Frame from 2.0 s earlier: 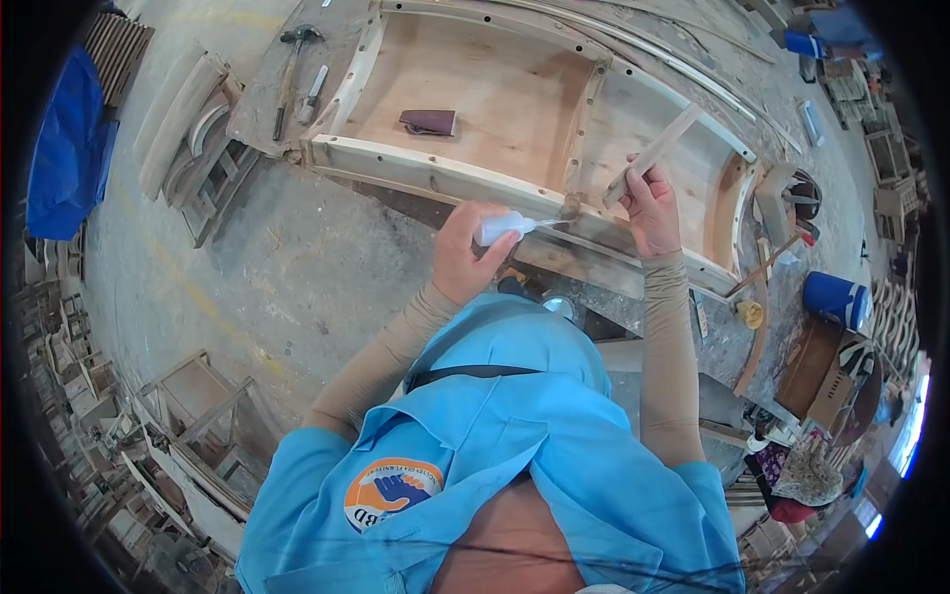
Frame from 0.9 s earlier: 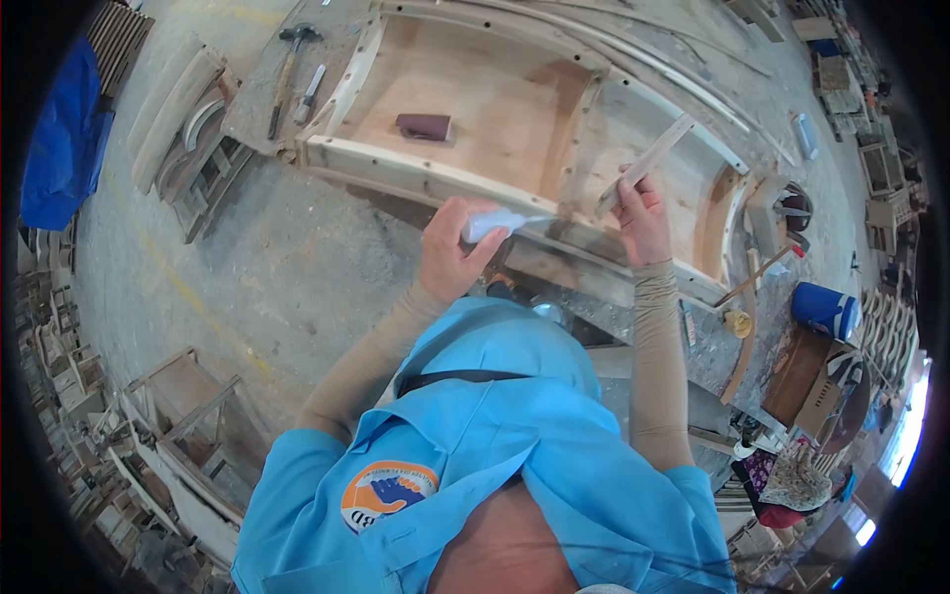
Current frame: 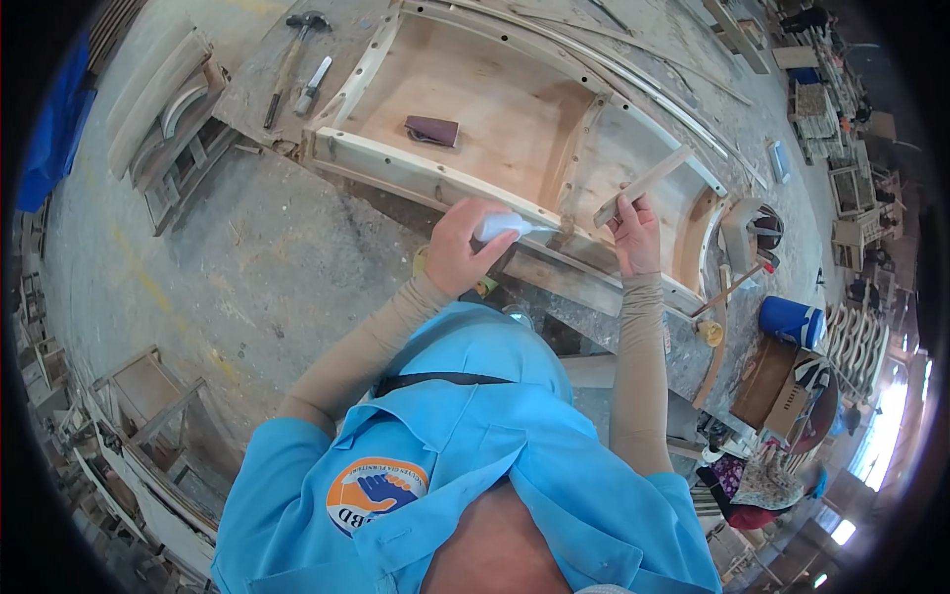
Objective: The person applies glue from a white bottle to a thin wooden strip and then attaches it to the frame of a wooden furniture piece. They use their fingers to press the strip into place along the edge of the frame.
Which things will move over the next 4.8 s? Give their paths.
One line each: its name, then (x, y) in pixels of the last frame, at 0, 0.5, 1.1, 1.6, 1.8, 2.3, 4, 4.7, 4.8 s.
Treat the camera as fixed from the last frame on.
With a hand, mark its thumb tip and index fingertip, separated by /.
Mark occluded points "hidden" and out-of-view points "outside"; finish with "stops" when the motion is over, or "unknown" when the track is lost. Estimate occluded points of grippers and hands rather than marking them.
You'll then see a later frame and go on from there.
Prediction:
white glue bottle: (502, 226) (507, 227) (515, 252) (506, 263) (495, 273) (513, 265) (476, 268) (461, 282) (461, 282)
thin wooden strip: (643, 184) (638, 178) (640, 185) (650, 270) (640, 263) (635, 262) (639, 191) (616, 171) (615, 171)
left hand: (511, 233)/(502, 211) (520, 234)/(507, 214) (529, 254)/(508, 242) (517, 263)/(498, 253) (510, 272)/(493, 260) (525, 264)/(507, 254) (478, 264)/(468, 256) (462, 278)/(453, 270) (462, 279)/(453, 270)
right hand: (622, 199)/(620, 183) (624, 195)/(618, 182) (618, 198)/(616, 184) (613, 261)/(614, 247) (609, 256)/(607, 241) (600, 257)/(600, 240) (603, 226)/(604, 217) (585, 196)/(587, 188) (584, 197)/(585, 189)

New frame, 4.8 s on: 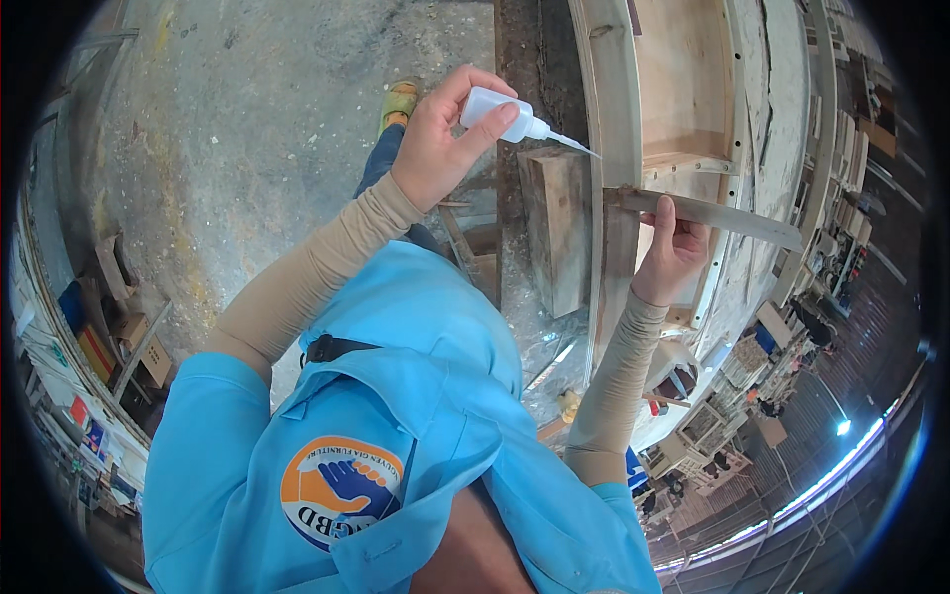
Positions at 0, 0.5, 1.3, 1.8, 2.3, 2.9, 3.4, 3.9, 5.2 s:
white glue bottle: (502, 116) (502, 116) (510, 116) (518, 119) (508, 119) (536, 149) (571, 169) (587, 181) (593, 175)
left hand: (513, 113)/(508, 98) (515, 112)/(511, 99) (521, 115)/(518, 101) (527, 116)/(525, 103) (519, 117)/(515, 101) (545, 172)/(533, 124) (582, 199)/(584, 146) (594, 207)/(601, 163) (606, 201)/(614, 162)

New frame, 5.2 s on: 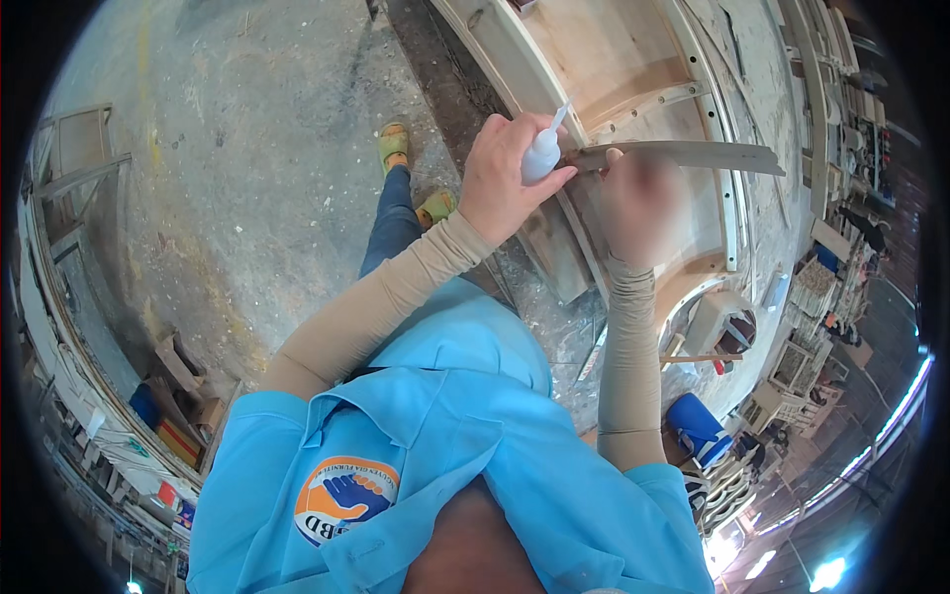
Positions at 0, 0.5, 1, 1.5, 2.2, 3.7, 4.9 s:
white glue bottle: (542, 154) (550, 149) (542, 144) (541, 144) (549, 155) (520, 147) (550, 141)
thin wooden strip: (678, 153) (678, 148) (667, 134) (666, 139) (667, 151) (672, 144) (668, 133)
left hand: (567, 174)/(556, 134) (570, 166)/(556, 129) (562, 165)/(547, 131) (562, 166)/(546, 133) (573, 174)/(556, 135) (551, 161)/(540, 138) (567, 161)/(555, 131)
right hand: (611, 151)/(616, 144) (610, 147)/(617, 140) (602, 145)/(603, 142) (581, 165)/(593, 149) (586, 172)/(599, 152) (585, 162)/(594, 148) (590, 158)/(592, 144)

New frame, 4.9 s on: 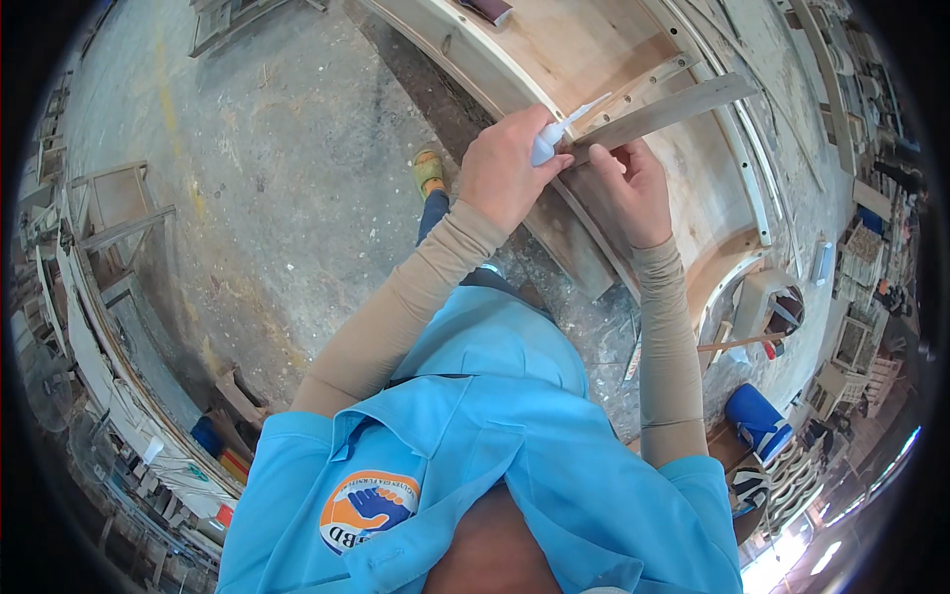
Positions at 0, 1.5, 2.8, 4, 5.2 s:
white glue bottle: (546, 143) (538, 144) (530, 143) (522, 134) (510, 30)
thin wooden strip: (662, 111) (662, 114) (661, 113) (654, 107) (666, 151)
left hand: (567, 159)/(548, 132) (565, 160)/(543, 136) (562, 160)/(534, 136) (553, 150)/(525, 138) (504, 56)/(545, 25)
right hand: (590, 152)/(592, 139) (585, 156)/(586, 138) (575, 160)/(580, 137) (566, 161)/(579, 131) (559, 188)/(594, 168)

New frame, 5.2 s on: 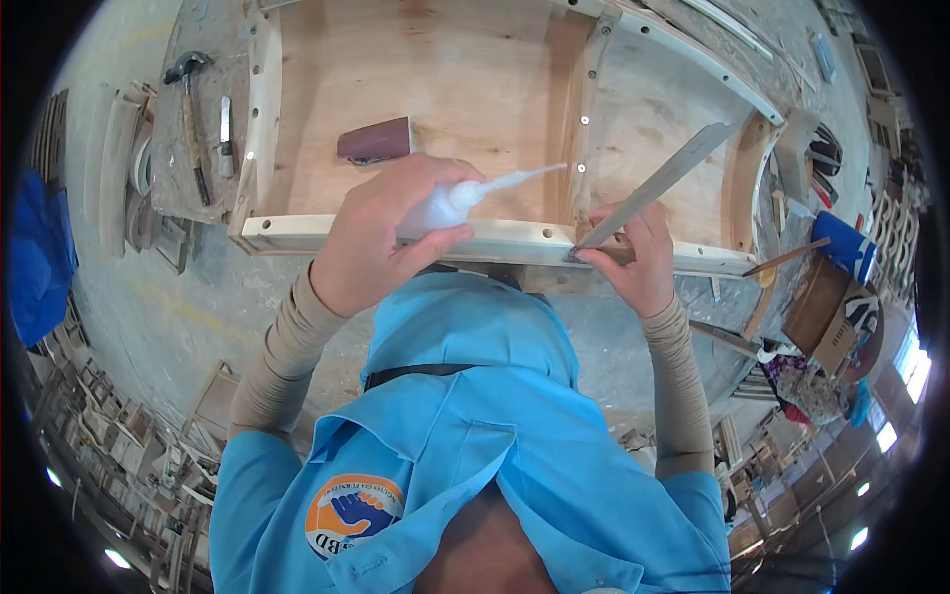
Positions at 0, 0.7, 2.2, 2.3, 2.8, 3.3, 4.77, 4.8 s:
white glue bottle: (442, 206) (468, 291) (494, 281) (491, 278) (484, 274) (489, 265) (468, 273) (468, 273)
left hand: (462, 236)/(464, 171) (489, 311)/(468, 274) (516, 298)/(496, 290) (510, 296)/(489, 287) (502, 292)/(480, 279) (507, 284)/(485, 270) (483, 290)/(463, 274) (483, 290)/(463, 274)
right hand: (580, 255)/(596, 213) (605, 227)/(606, 209) (609, 215)/(603, 202) stops

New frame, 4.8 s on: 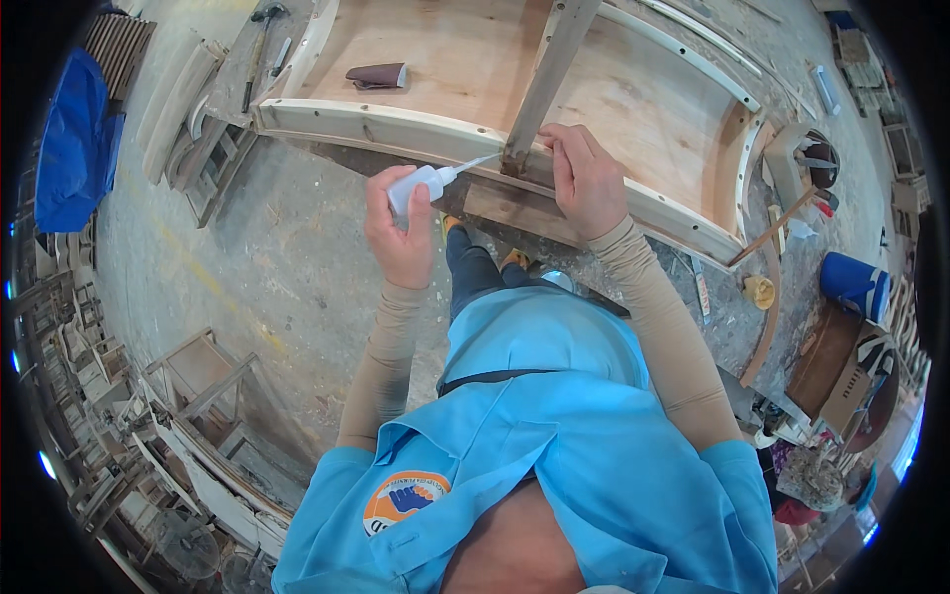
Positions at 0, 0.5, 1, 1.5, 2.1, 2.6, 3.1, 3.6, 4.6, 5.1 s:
white glue bottle: (419, 189) (441, 178) (464, 186) (432, 171) (358, 153) (175, 103) (268, 34) (291, 20) stops
utility knife: (279, 56) (279, 56) (279, 56) (279, 56) (279, 56) (279, 56) (279, 56) (279, 56) (516, 45) (651, 234)
left hand: (419, 184)/(407, 170) (434, 174)/(422, 157) (459, 190)/(444, 169) (387, 168)/(394, 157) (325, 158)/(353, 141) (188, 111)/(183, 108) (290, 46)/(273, 25) (286, 82)/(280, 65) (508, 83)/(518, 71) (665, 255)/(676, 237)
right hand: (556, 149)/(547, 132) (565, 147)/(553, 126) (559, 164)/(551, 132) (553, 165)/(542, 133) (568, 163)/(554, 134) (579, 145)/(568, 128) (606, 151)/(601, 134) (593, 167)/(592, 137) (754, 278)/(758, 268) (737, 255)/(746, 245)

